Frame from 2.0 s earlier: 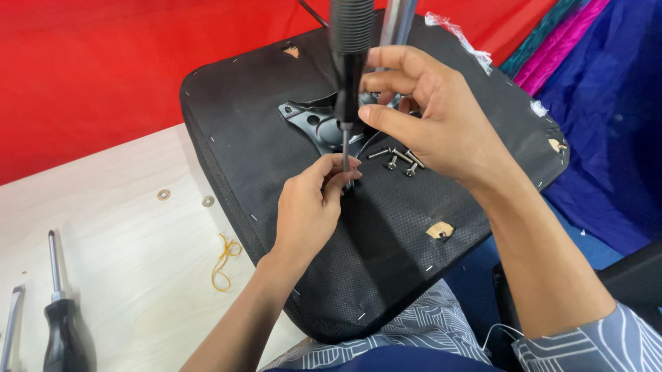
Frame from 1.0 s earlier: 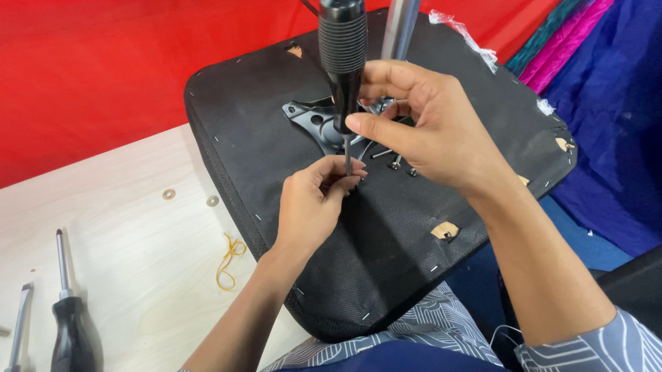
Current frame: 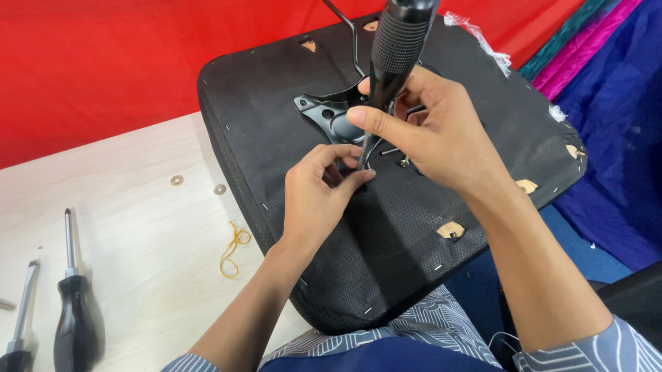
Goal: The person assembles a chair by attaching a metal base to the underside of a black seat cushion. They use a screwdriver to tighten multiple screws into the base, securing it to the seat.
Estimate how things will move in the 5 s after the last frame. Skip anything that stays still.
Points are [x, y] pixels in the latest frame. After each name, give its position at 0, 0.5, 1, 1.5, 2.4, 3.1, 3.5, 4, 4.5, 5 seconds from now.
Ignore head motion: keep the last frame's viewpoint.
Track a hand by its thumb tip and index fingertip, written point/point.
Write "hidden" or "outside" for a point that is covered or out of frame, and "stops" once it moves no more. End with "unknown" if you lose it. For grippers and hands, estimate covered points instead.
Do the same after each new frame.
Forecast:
large screwdriver with black ribbed handle: [389, 72] [382, 66] [359, 87] [375, 77] [380, 89] [383, 88] [375, 74] [380, 83] [376, 95] [374, 83]
left hand: [368, 175]/[359, 154] [353, 173]/[353, 137] [369, 179]/[355, 156] [364, 181]/[361, 163] [364, 177]/[348, 157] [364, 178]/[354, 161] [362, 177]/[360, 161] [355, 175]/[362, 163] [360, 178]/[354, 166] [366, 180]/[354, 162]
right hand: [356, 117]/[365, 94] [357, 111]/[359, 59] [338, 132]/[356, 106] [367, 131]/[362, 73] [351, 142]/[354, 114] [354, 143]/[354, 114] [362, 129]/[357, 100] [362, 135]/[348, 106] [349, 148]/[354, 123] [357, 136]/[362, 121]

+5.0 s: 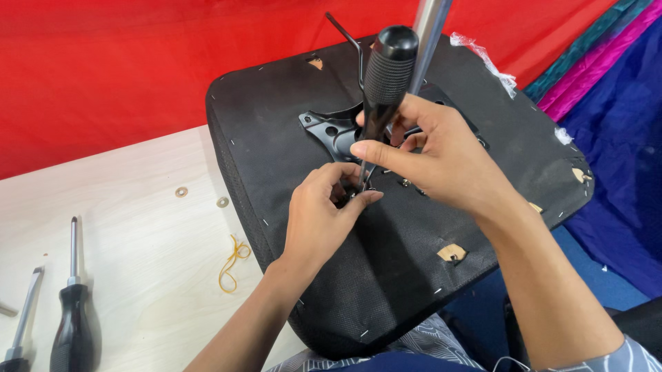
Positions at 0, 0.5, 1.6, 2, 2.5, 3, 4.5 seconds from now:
right hand: [364, 152]/[370, 137] [365, 138]/[363, 108] [362, 141]/[364, 111] [363, 145]/[375, 117] [366, 141]/[374, 114] [364, 145]/[370, 108] [344, 150]/[359, 121]

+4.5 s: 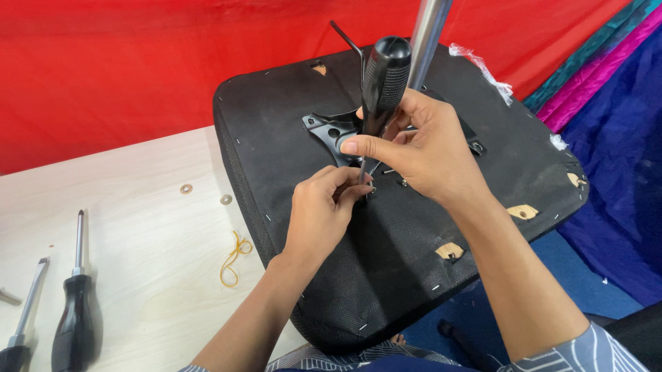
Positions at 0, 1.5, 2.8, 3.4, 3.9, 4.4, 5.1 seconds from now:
large screwdriver with black ribbed handle: [379, 107] [382, 107] [380, 104] [367, 105] [394, 97] [400, 98] [408, 96]
left hand: [366, 184]/[368, 177] [360, 184]/[369, 175] [364, 178]/[366, 167] [365, 180]/[370, 178] [370, 180]/[376, 162] [368, 177]/[378, 168] [362, 180]/[380, 172]
right hand: [348, 148]/[362, 121] [365, 153]/[352, 110] [368, 157]/[362, 115] [357, 121]/[379, 119] [358, 68]/[381, 102] [403, 69]/[361, 54] [392, 58]/[391, 86]

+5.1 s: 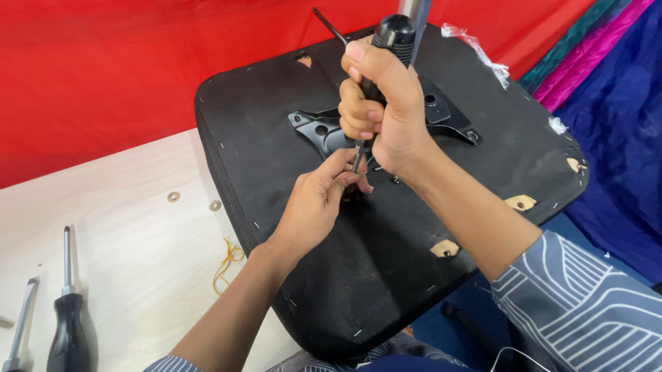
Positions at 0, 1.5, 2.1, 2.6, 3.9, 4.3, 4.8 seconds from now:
large screwdriver with black ribbed handle: [380, 88] [337, 90] [350, 105] [360, 100] [376, 91] [335, 103] [347, 103]
left hand: [344, 176]/[362, 167] [349, 179]/[351, 169] [345, 181]/[354, 171] [344, 175]/[356, 158] [338, 184]/[354, 174] [343, 183]/[352, 177] [333, 189]/[347, 180]
right hand: [359, 49]/[363, 78] [290, 55]/[332, 113] [315, 94]/[317, 109] [324, 71]/[355, 108] [356, 42]/[362, 98] [314, 103]/[323, 115] [304, 104]/[327, 116]

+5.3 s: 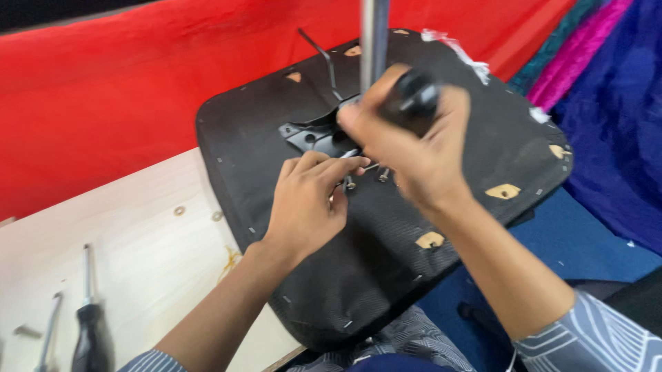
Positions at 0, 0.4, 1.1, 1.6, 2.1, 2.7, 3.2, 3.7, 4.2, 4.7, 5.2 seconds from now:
large screwdriver with black ribbed handle: [398, 116] [590, 74] [563, 43] [570, 54] [602, 51] [612, 34] [569, 51] [514, 52] [495, 26] [558, 13] [585, 3]
silver screw: hidden hidden [409, 169] [423, 167] [452, 120] [459, 123] [440, 118] [441, 123] [449, 122] [456, 120] [449, 128]
left hand: [341, 195]/[349, 179] [400, 172]/[394, 154] [412, 180]/[404, 170] [421, 182]/[416, 172] [451, 124]/[456, 110] [454, 125]/[465, 115] [437, 121]/[444, 107] [439, 130]/[446, 113] [448, 127]/[454, 111] [451, 125]/[461, 110] [451, 129]/[452, 102]
right hand: [353, 114]/[370, 127] [591, 33]/[599, 67] [558, 9]/[566, 33] [559, 24]/[560, 44] [601, 14]/[595, 42] outside/[608, 25] [558, 18]/[561, 45] [486, 37]/[497, 52] outside/[489, 11] outside/[556, 1] outside

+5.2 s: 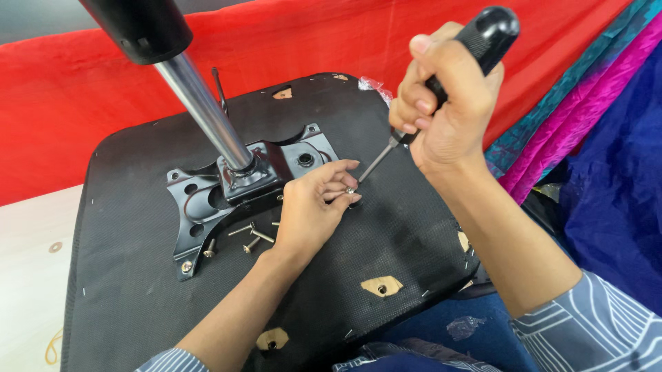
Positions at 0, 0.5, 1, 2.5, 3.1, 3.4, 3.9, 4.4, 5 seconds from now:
large screwdriver with black ribbed handle: [443, 91] [431, 115] [467, 111] [447, 121] [455, 116] [441, 127] [402, 153] [395, 191] [421, 167]
left hand: [353, 193]/[357, 164] [361, 193]/[369, 156] [355, 194]/[370, 151] [340, 191]/[366, 150] [352, 187]/[364, 175] [345, 189]/[355, 184] [307, 198]/[298, 169] [285, 173]/[238, 159] [285, 184]/[234, 141]
right hand: [426, 44]/[437, 77] [407, 82]/[413, 108] [448, 70]/[457, 102] [429, 79]/[436, 102] [438, 72]/[440, 92] [409, 87]/[418, 111] [359, 133]/[376, 130] [337, 209]/[352, 165] [367, 162]/[380, 140]

